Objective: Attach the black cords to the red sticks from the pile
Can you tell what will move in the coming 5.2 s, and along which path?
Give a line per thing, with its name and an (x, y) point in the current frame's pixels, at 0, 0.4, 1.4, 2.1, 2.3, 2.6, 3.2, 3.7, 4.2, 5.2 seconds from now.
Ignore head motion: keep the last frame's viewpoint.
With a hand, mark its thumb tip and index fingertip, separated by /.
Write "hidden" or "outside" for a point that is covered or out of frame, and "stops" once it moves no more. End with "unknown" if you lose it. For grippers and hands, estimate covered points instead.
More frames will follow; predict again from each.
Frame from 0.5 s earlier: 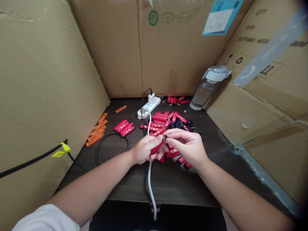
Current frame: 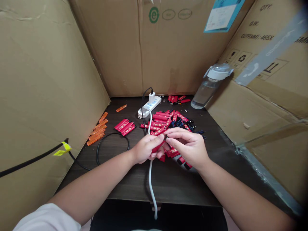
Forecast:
red stick with printed label: (158, 146) (158, 145) (158, 147) (159, 147) (161, 139) (160, 143) (161, 145) stops
left hand: (164, 134)/(168, 149) (163, 133)/(166, 148) (162, 132)/(171, 137) (163, 132)/(168, 140) (163, 136)/(165, 144) (168, 151)/(166, 142) (164, 146)/(164, 142) (165, 147)/(167, 145) (165, 147)/(161, 153) (171, 154)/(163, 158)
right hand: (168, 140)/(167, 139) (165, 140)/(164, 139) (164, 141)/(162, 137) (165, 142)/(163, 137) (167, 144)/(163, 136) (171, 146)/(165, 144) (166, 148)/(166, 143) (166, 148)/(168, 147) (167, 150)/(170, 152) (171, 148)/(163, 143)

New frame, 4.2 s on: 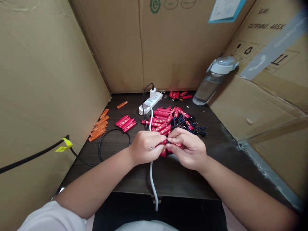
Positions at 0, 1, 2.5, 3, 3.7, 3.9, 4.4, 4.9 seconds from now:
red stick with printed label: (164, 141) (162, 141) (162, 149) (163, 147) (159, 145) stops
left hand: (166, 142)/(162, 148) (172, 149)/(164, 153) (166, 153)/(158, 154) (166, 150)/(158, 152) (166, 148)/(158, 151) (165, 147)/(158, 151) stops
right hand: (169, 145)/(172, 147) (172, 143)/(164, 138) (173, 148)/(170, 150) (173, 148)/(172, 151) (174, 145)/(166, 143) stops

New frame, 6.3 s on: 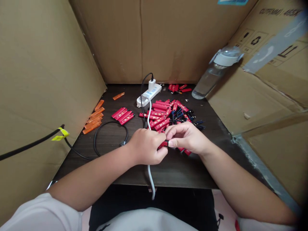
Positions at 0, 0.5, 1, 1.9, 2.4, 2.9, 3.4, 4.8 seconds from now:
red stick with printed label: (163, 144) (130, 116) (130, 113) (128, 119) stops
red stick with printed label: hidden (194, 149) (194, 149) (170, 136) (174, 127) (158, 127) (149, 119) (162, 134)
small black cord piece: hidden hidden hidden hidden hidden hidden (194, 128) (175, 143)
left hand: (163, 145)/(159, 146) (130, 110)/(129, 109) (135, 109)/(133, 108) (171, 135)/(172, 130) (170, 133)/(166, 133) (164, 132)/(163, 128) (157, 118)/(154, 124) (175, 141)/(170, 141)
right hand: (168, 146)/(168, 140) (176, 130)/(177, 131) (199, 147)/(193, 146) (173, 140)/(170, 141) (175, 128)/(176, 120) (182, 122)/(181, 121) (197, 130)/(196, 132) (178, 145)/(176, 146)

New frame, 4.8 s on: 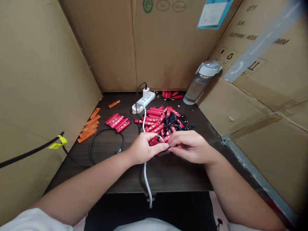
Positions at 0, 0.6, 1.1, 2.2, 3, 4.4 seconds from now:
red stick with printed label: (156, 139) (153, 136) (155, 138) (157, 139) (157, 138) (152, 133)
small black cord piece: (168, 147) (165, 135) (168, 133) (166, 136) (165, 136) (184, 128)
left hand: (168, 145)/(164, 146) (164, 140)/(163, 136) (163, 140)/(161, 138) (166, 140)/(164, 137) (165, 141)/(164, 137) (157, 130)/(151, 126)
right hand: (171, 149)/(170, 150) (169, 135)/(169, 135) (171, 134)/(172, 133) (170, 138)/(169, 140) (169, 138)/(169, 143) (187, 132)/(187, 133)

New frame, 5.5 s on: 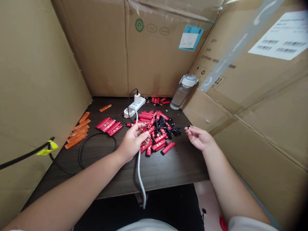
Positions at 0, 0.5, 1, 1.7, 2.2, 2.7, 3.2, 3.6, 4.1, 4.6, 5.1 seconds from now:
red stick with printed label: (144, 132) (143, 131) (143, 130) (145, 132) (145, 132) (142, 134) (143, 139) (143, 142) (142, 144) (143, 152) (146, 148)
small black cord piece: hidden hidden hidden hidden (176, 125) (168, 125) (152, 136) (153, 139) (156, 144) (158, 150) (153, 143)
left hand: (151, 132)/(146, 128) (151, 132)/(146, 129) (150, 131)/(145, 128) (153, 133)/(148, 130) (153, 134)/(148, 131) (154, 136)/(150, 133) (155, 139)/(154, 132) (156, 141)/(157, 139) (159, 146)/(158, 147) (156, 150)/(160, 153) (147, 146)/(153, 145)
right hand: (188, 129)/(192, 126) (187, 129)/(188, 125) (176, 122)/(177, 123) (172, 124)/(172, 127) (177, 124)/(176, 127) (171, 124)/(170, 125) (155, 134)/(158, 139) (155, 138)/(157, 142) (158, 143)/(159, 147) (160, 149)/(159, 153) (155, 140)/(155, 145)

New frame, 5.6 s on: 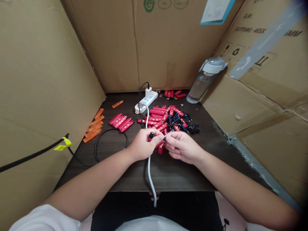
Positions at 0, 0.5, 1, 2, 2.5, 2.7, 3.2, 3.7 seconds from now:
left hand: (164, 136)/(163, 141) (166, 135)/(160, 140) (166, 133)/(163, 137) (167, 135)/(164, 135) (167, 135)/(165, 135) (163, 134)/(164, 133) (163, 133)/(163, 135) (166, 137)/(168, 134)
right hand: (166, 137)/(169, 144) (166, 136)/(166, 141) (167, 137)/(163, 136) (168, 137)/(167, 141) (168, 135)/(171, 142) (169, 133)/(171, 141) (168, 133)/(168, 140) (167, 134)/(168, 139)

